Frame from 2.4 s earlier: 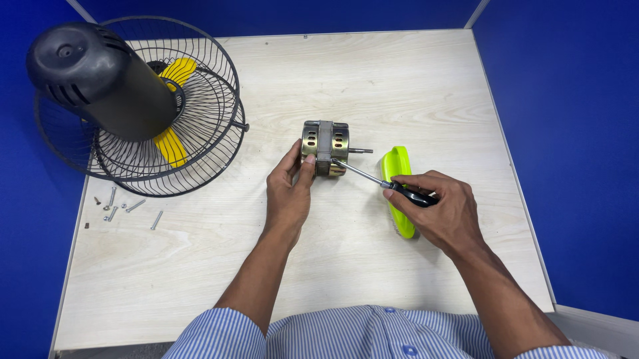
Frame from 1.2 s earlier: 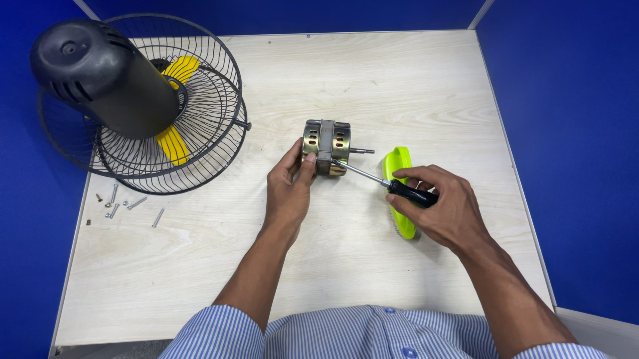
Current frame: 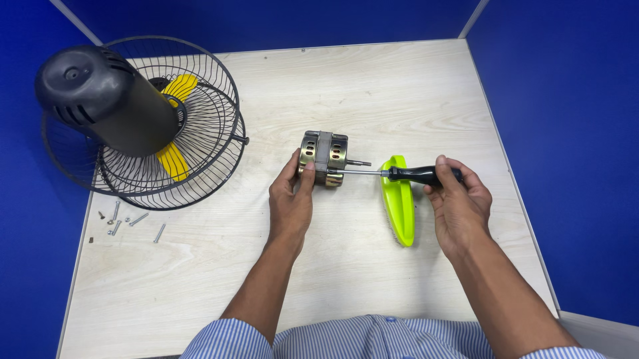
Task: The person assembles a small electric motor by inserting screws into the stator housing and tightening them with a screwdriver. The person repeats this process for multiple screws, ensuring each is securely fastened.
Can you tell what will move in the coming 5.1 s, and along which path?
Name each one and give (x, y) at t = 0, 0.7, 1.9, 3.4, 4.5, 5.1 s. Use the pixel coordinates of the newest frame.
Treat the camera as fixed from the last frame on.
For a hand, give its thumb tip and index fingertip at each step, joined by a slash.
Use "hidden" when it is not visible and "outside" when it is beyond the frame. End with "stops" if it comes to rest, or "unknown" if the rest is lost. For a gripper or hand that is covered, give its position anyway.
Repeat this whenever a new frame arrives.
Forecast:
right hand: (439, 160)/(442, 161) (443, 166)/(449, 159) (452, 166)/(455, 150) (449, 165)/(463, 153) (444, 159)/(460, 140) (437, 158)/(457, 145)

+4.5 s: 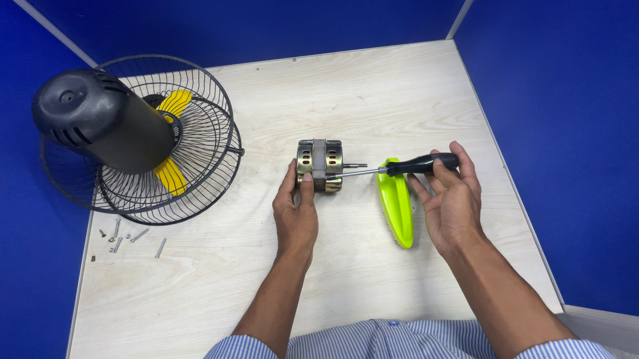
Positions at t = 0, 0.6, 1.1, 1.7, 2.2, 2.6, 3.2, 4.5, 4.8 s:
right hand: (438, 162)/(452, 142) (431, 161)/(450, 146) (427, 163)/(449, 146) (430, 165)/(452, 146) (433, 166)/(452, 144) (426, 161)/(445, 148) (430, 165)/(458, 149) (420, 161)/(444, 158) (435, 161)/(445, 155)

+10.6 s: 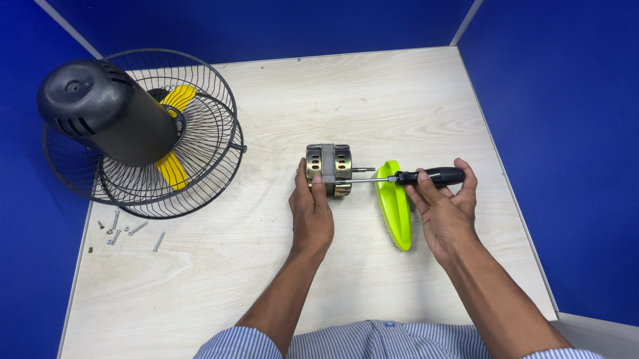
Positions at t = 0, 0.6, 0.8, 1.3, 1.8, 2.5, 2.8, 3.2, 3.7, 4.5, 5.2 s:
small metal electric motor: (329, 170) (329, 171) (329, 171) (328, 170) (329, 171) (330, 171) (329, 170) (329, 170) (332, 171) (333, 168) (309, 176)
black-handled screwdriver: (402, 177) (403, 179) (403, 180) (402, 182) (404, 182) (414, 181) (435, 177) (436, 170) (420, 169) (414, 172) (401, 173)
left hand: (315, 177)/(305, 164) (317, 179)/(305, 165) (317, 179)/(305, 166) (318, 180)/(304, 166) (318, 179)/(306, 165) (319, 179)/(306, 167) (321, 176)/(304, 165) (357, 210)/(301, 150) (339, 212)/(314, 148) (339, 199)/(315, 148) (320, 190)/(285, 161)
right hand: (421, 179)/(456, 163) (419, 179)/(454, 165) (418, 179)/(454, 166) (417, 179)/(453, 169) (418, 177)/(452, 170) (439, 177)/(460, 173) (470, 185)/(482, 185) (463, 187)/(466, 195) (429, 191)/(447, 192) (418, 200)/(437, 198) (410, 182)/(426, 166)

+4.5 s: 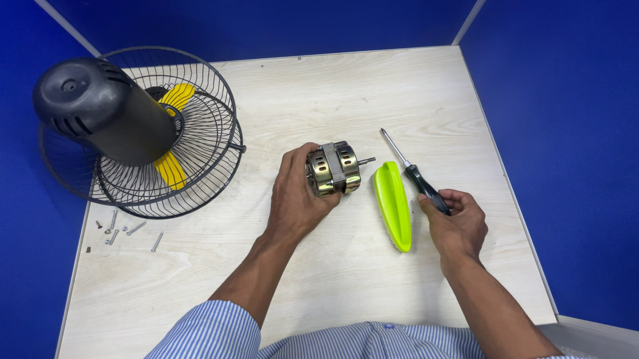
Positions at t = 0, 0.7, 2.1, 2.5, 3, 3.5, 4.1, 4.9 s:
small metal electric motor: (333, 168) (310, 175) (289, 190) (292, 191) (291, 191) (288, 193) (289, 195) (294, 193)
black-handled screwdriver: (414, 173) (400, 175) stops
long silver screw: (157, 242) (157, 242) (157, 242) (157, 242) (144, 250) (206, 215) (300, 164) (340, 178)
left hand: (339, 199)/(316, 147) (320, 190)/(286, 160) (289, 184)/(272, 191) (200, 225)/(189, 216) (144, 251)/(137, 250) (196, 229)/(199, 225) (266, 171)/(275, 166) (313, 224)/(277, 160)
right hand: (419, 201)/(437, 199) (411, 182)/(427, 167) (296, 201)/(308, 171) (300, 200)/(316, 170) (299, 200)/(314, 169) (305, 196)/(316, 188) (301, 194)/(306, 179) (330, 189)/(332, 180)

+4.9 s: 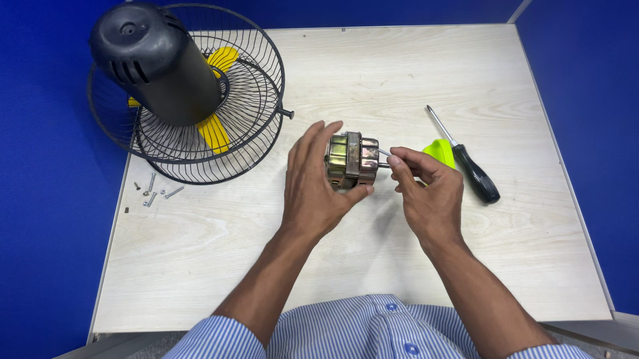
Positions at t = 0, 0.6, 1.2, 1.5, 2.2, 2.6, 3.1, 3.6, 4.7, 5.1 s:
small metal electric motor: (352, 160) (351, 147) (359, 159) stops
long silver screw: (386, 154) (387, 158) (389, 152) (379, 153) (368, 152) (364, 152) stops
left hand: (368, 193)/(338, 124) (371, 178)/(339, 120) (377, 179)/(345, 133) (378, 183)/(345, 133) (378, 184)/(345, 134) (373, 182)/(344, 134) (370, 186)/(325, 132) (223, 197)/(220, 201) (162, 198)/(158, 202) (154, 191)/(151, 196)
right hand: (390, 158)/(390, 150) (393, 163)/(395, 157) (393, 153)/(393, 149) (384, 156)/(387, 151) (375, 156)/(378, 151) (369, 160)/(371, 156) (363, 163)/(370, 154) stops

